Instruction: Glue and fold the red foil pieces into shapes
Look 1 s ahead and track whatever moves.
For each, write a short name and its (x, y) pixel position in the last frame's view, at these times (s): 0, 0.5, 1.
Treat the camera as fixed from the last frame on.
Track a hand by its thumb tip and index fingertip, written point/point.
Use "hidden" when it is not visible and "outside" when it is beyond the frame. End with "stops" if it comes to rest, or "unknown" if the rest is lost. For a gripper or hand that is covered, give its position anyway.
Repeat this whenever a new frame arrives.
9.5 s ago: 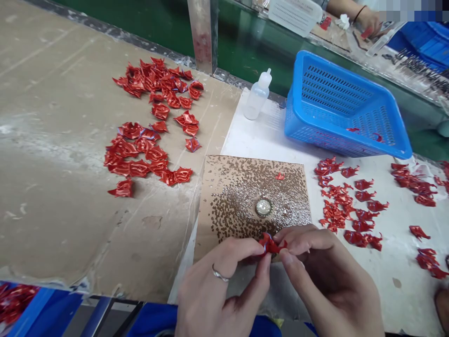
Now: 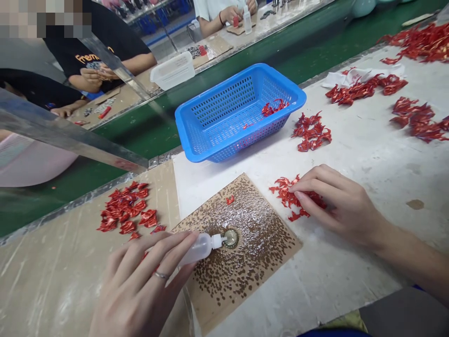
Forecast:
small translucent glue bottle: (199, 248) (185, 245) hidden

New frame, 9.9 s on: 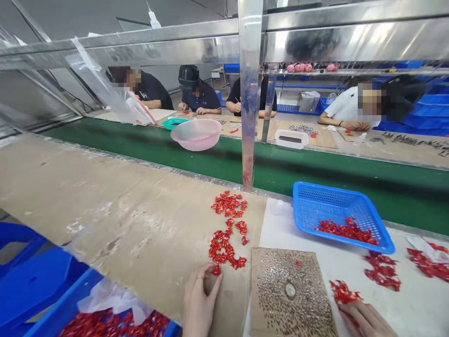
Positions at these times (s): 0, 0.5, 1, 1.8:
large red foil piece: (217, 271) (220, 270) (224, 269) (227, 270)
left hand: (218, 273)/(210, 266) (224, 271)/(219, 269) stops

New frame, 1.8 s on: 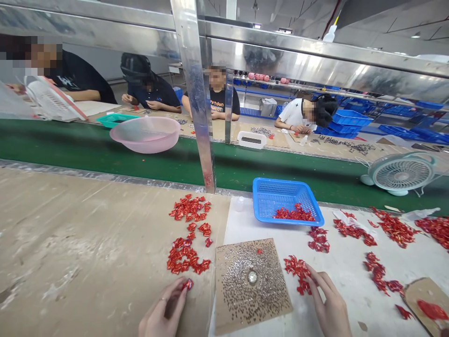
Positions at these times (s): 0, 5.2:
right hand: (309, 281)/(302, 269) (263, 276)/(267, 277)

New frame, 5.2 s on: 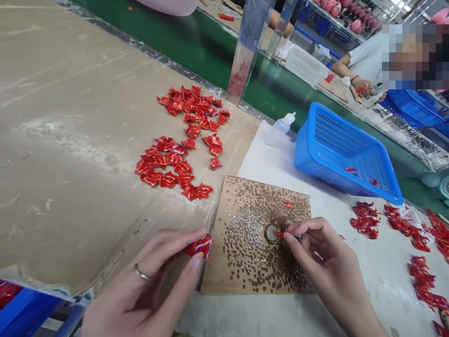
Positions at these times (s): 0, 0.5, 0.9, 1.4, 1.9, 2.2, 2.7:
large red foil piece: hidden hidden hidden (220, 252) (255, 260) stops
small red foil piece: (281, 235) (278, 235) (281, 234) (294, 241) (288, 268) (270, 266) (265, 265)
right hand: (286, 235)/(293, 238) (284, 234)/(293, 241) (287, 229)/(297, 237) (298, 231)/(307, 241) (293, 266)/(307, 280) (276, 263)/(289, 273) (269, 263)/(279, 274)

